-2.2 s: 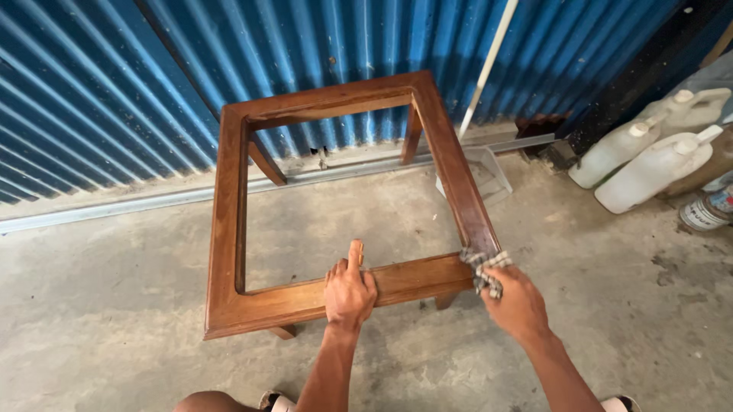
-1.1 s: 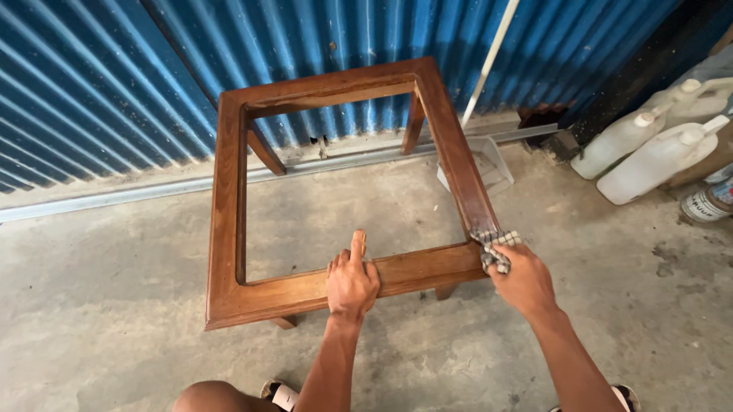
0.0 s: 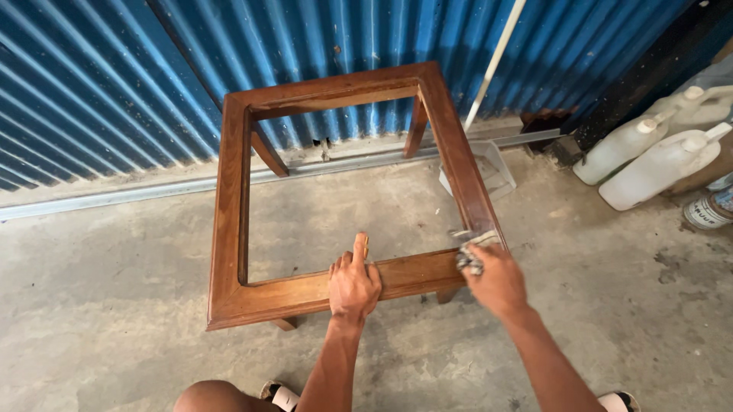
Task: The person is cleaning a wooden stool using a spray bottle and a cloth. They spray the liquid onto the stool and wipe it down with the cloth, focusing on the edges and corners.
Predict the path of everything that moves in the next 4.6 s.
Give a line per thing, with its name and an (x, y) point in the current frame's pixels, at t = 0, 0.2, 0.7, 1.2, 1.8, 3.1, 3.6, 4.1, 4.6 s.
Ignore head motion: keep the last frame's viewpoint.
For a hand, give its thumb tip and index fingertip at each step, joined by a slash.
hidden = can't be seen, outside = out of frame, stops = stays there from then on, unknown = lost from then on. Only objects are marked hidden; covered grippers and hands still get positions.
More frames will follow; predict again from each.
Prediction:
checkered cloth: (473, 253) (458, 262) (451, 264) (443, 263) (435, 270) (429, 265) (424, 263) (421, 266) (418, 265)
right hand: (467, 269)/(469, 247) (457, 286)/(457, 261) (452, 289)/(451, 263) (444, 286)/(442, 263) (435, 294)/(435, 271) (425, 289)/(427, 263) (421, 288)/(423, 261) (416, 291)/(419, 266) (415, 289)/(418, 266)

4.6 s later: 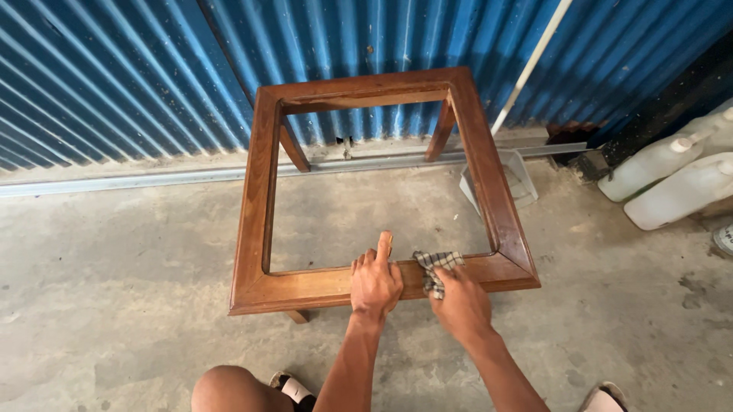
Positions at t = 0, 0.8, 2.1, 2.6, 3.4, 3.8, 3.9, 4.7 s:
checkered cloth: (436, 268) (424, 275) (430, 264) (441, 276) (436, 272) (419, 264) (420, 269) (395, 262)
small clear spray bottle with yellow cap: (386, 254) (386, 254) (384, 253) (373, 268) (396, 276) (392, 276) (392, 275) (366, 281)
left hand: (391, 265)/(385, 232) (392, 264)/(384, 231) (392, 262)/(381, 229) (381, 278)/(371, 236) (398, 286)/(403, 245) (425, 293)/(399, 238) (424, 296)/(398, 237) (387, 261)/(366, 220)
right hand: (433, 292)/(436, 269) (420, 303)/(420, 275) (422, 287)/(426, 265) (452, 269)/(439, 257) (457, 269)/(432, 262) (432, 277)/(425, 253) (432, 275)/(422, 255) (398, 291)/(402, 257)

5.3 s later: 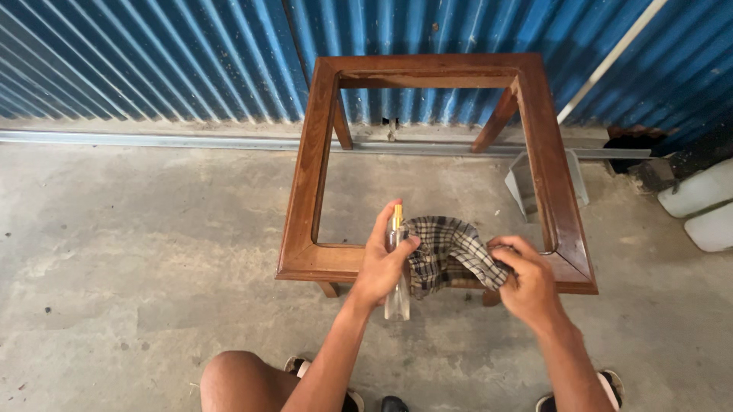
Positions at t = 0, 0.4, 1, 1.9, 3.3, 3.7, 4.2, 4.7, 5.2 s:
checkered cloth: (450, 252) (460, 246) (456, 258) (441, 262) (469, 256) (462, 259) (458, 259) (436, 260) (430, 262)
small clear spray bottle with yellow cap: (397, 263) (434, 261) (418, 266) (397, 269) (420, 267) (422, 256) (354, 245) stops
left hand: (416, 240)/(402, 201) (456, 260)/(440, 208) (441, 265)/(424, 214) (416, 257)/(400, 212) (442, 258)/(436, 217) (433, 254)/(428, 226) (379, 277)/(360, 222) stops
right hand: (498, 265)/(490, 249) (478, 246)/(467, 238) (469, 252)/(461, 236) (490, 266)/(468, 249) (493, 254)/(467, 246) (483, 259)/(462, 255) (447, 288)/(456, 258) (437, 294)/(439, 268) (431, 300)/(431, 271)

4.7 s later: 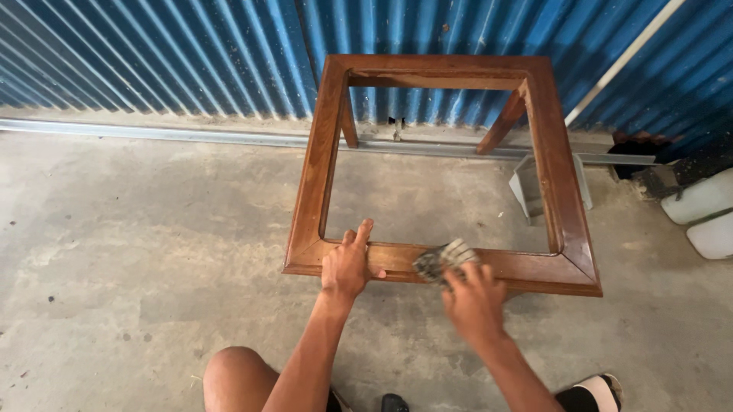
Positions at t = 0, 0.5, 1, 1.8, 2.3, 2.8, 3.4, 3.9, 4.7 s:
checkered cloth: (443, 261) (437, 263) (446, 261) (467, 263) (465, 261) (443, 259) (425, 261) (418, 257) (437, 256)
right hand: (443, 295)/(447, 269) (437, 300)/(437, 271) (444, 293)/(440, 262) (473, 296)/(471, 267) (451, 293)/(458, 269) (436, 290)/(441, 263) (421, 290)/(420, 260) (415, 287)/(416, 258) (435, 286)/(437, 257)

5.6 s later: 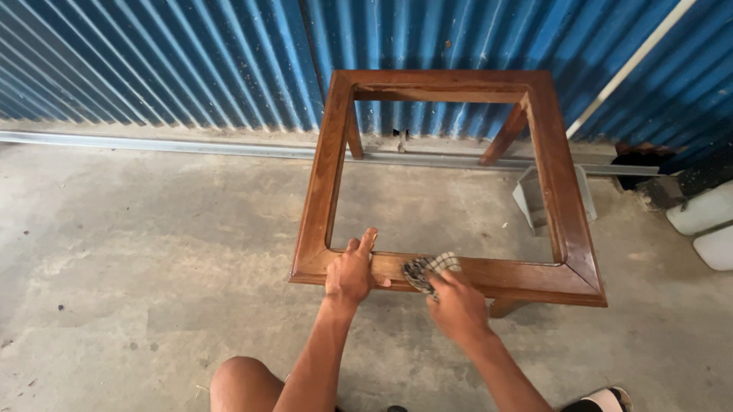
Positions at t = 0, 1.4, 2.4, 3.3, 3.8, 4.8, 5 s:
left hand: (389, 284)/(373, 228) (376, 262)/(356, 222) (388, 279)/(374, 238) (363, 257)/(363, 253) (358, 259)/(361, 252) (391, 299)/(359, 248) (390, 298)/(359, 249)
right hand: (430, 300)/(430, 275) (418, 289)/(414, 262) (423, 299)/(419, 275) (414, 295)/(416, 267) (417, 302)/(416, 272) (423, 305)/(420, 270) (432, 291)/(437, 261)

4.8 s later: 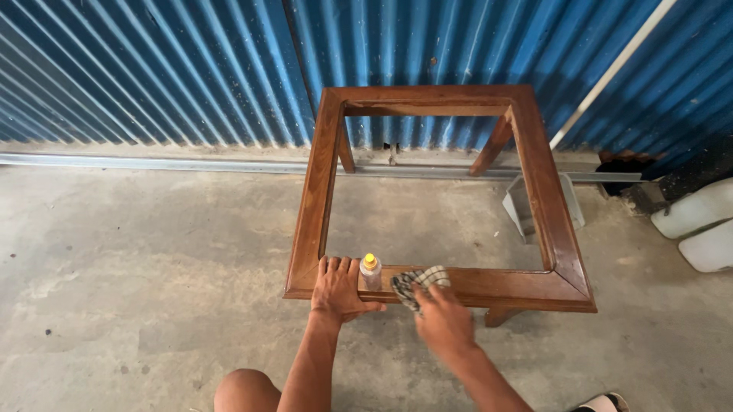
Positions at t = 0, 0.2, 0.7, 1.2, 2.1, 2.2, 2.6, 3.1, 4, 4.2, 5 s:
checkered cloth: (418, 283) (432, 274) (430, 273) (430, 273) (441, 282) (454, 276) (437, 283) (442, 284) (441, 274) (446, 283) (468, 276)
right hand: (419, 316)/(415, 281) (428, 302)/(431, 272) (425, 300)/(428, 272) (427, 299)/(430, 273) (441, 313)/(442, 285) (452, 304)/(456, 277) (439, 315)/(436, 285) (440, 314)/(438, 283) (438, 300)/(438, 274) (446, 314)/(444, 282) (461, 301)/(464, 274)

